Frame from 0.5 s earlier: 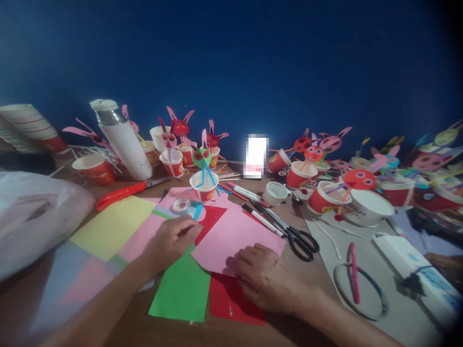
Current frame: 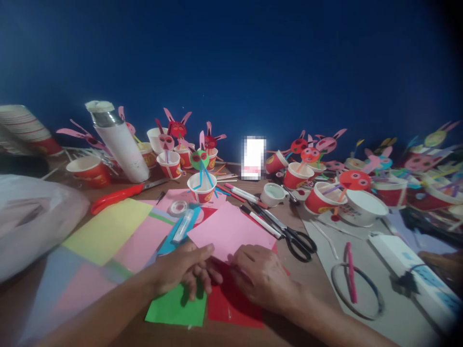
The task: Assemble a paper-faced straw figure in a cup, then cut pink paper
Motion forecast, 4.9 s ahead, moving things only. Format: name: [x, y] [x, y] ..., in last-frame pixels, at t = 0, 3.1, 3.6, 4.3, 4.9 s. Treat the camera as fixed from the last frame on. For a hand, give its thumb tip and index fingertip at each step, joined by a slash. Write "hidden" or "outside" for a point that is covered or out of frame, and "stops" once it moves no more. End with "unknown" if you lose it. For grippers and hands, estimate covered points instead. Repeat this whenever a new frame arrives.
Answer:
pink paper sheet: [230, 234] hidden [178, 174] [202, 190] [212, 195]
black-handled scissors: [287, 233] [247, 262] [245, 266] stops
right hand: [235, 269]/[233, 271] [257, 294]/[241, 274] [248, 300]/[240, 278] [249, 294]/[240, 278] [250, 298]/[249, 285]

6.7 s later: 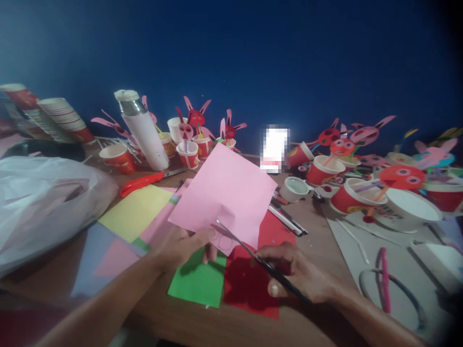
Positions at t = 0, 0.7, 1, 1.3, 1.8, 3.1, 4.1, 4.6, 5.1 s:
pink paper sheet: [226, 197] [230, 198] [228, 198] [227, 203] [239, 210] [246, 224] [265, 238] [283, 233] [275, 223]
black-handled scissors: [262, 262] [262, 261] [260, 261] [261, 262] [261, 265] [259, 263] [264, 269] [272, 253] [267, 247]
small pink paper piece with drawn circles: hidden hidden hidden hidden hidden hidden [209, 261] [205, 237] [209, 236]
left hand: [219, 231]/[214, 260] [219, 235]/[211, 264] [222, 236]/[211, 265] [221, 239]/[205, 265] [220, 248]/[200, 269] [217, 251]/[227, 244] [207, 260]/[231, 244] [207, 228]/[210, 227] [235, 222]/[244, 223]
right hand: [266, 293]/[260, 279] [267, 296]/[262, 282] [264, 293]/[261, 283] [269, 293]/[257, 279] [270, 295]/[259, 284] [265, 295]/[254, 277] [266, 296]/[247, 263] [274, 278]/[260, 253] [271, 278]/[257, 251]

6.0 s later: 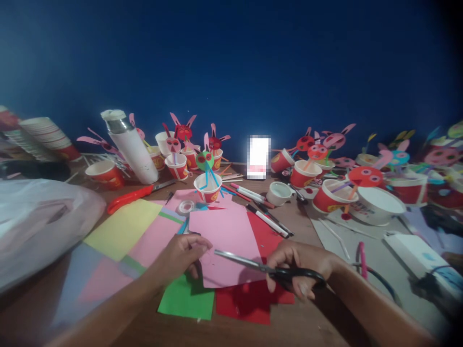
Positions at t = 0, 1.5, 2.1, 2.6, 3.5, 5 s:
black-handled scissors: [268, 270] [249, 244] [248, 246] [243, 254] stops
small pink paper piece with drawn circles: [205, 245] [215, 227] [214, 224] [217, 231] [219, 236] [220, 237]
left hand: [207, 247]/[209, 250] [222, 227]/[216, 227] [219, 224]/[218, 227] [221, 230]/[221, 233] [222, 235]/[220, 237] [222, 235]/[222, 237]
right hand: [304, 300]/[270, 295] [238, 266]/[234, 240] [247, 267]/[244, 258] [239, 280]/[241, 268] [239, 285]/[239, 271] [239, 283]/[243, 273]

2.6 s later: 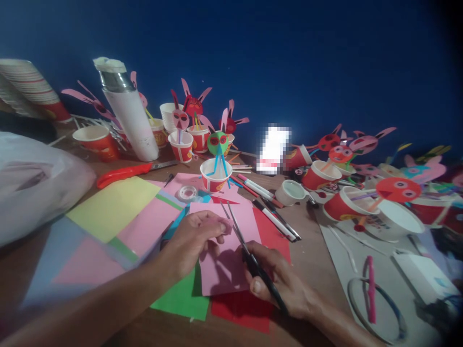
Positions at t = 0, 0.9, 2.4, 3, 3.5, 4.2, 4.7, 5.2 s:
left hand: [229, 227]/[228, 230] [229, 233]/[227, 235] [230, 232]/[228, 234] [228, 233]/[228, 234] [228, 232]/[228, 235] [231, 230]/[230, 235] [234, 230]/[234, 241] [231, 232]/[231, 242]
right hand: [246, 287]/[245, 270] [246, 294]/[243, 274] [247, 292]/[249, 278] [247, 292]/[249, 278] [247, 289]/[250, 280] [247, 286]/[248, 275] [248, 285]/[244, 273] [247, 290]/[246, 278]

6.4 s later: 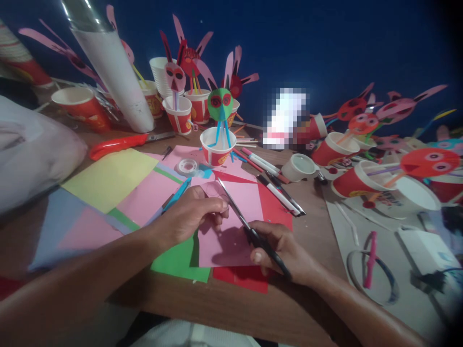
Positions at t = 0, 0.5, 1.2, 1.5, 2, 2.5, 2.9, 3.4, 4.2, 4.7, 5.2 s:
small pink paper piece with drawn circles: [221, 200] [220, 197] [221, 195] [221, 195] [220, 194] [219, 193] stops
left hand: [227, 206]/[227, 216] [227, 207]/[225, 217] [227, 203]/[224, 209] [228, 203]/[225, 207] [227, 204]/[224, 211] [225, 204]/[222, 209] [224, 204]/[220, 210] [224, 201]/[220, 205] [224, 198]/[216, 201] stops
right hand: [249, 258]/[245, 247] [248, 258]/[244, 247] [249, 257]/[244, 244] [248, 258]/[245, 245] [248, 257]/[243, 244] [249, 258]/[246, 248] [248, 257]/[244, 246] [248, 258]/[244, 246] [249, 257]/[238, 239] stops

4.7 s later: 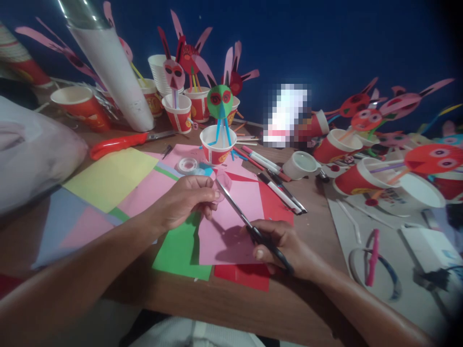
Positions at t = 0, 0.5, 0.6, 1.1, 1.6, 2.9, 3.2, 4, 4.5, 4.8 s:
left hand: [223, 196]/[215, 201] [222, 197]/[214, 200] [222, 197]/[214, 200] [220, 198]/[212, 201] [220, 203]/[223, 202] [220, 205]/[218, 207] [220, 206]/[218, 207] [226, 196]/[220, 202] [222, 200]/[221, 203] [221, 201]/[217, 205]
right hand: [249, 254]/[239, 239] [250, 255]/[239, 239] [249, 254]/[239, 239] [250, 257]/[239, 240] [254, 263]/[245, 248] [254, 261]/[244, 249] [254, 263]/[246, 252] [253, 253]/[241, 238] [252, 258]/[239, 240] [252, 258]/[240, 242]

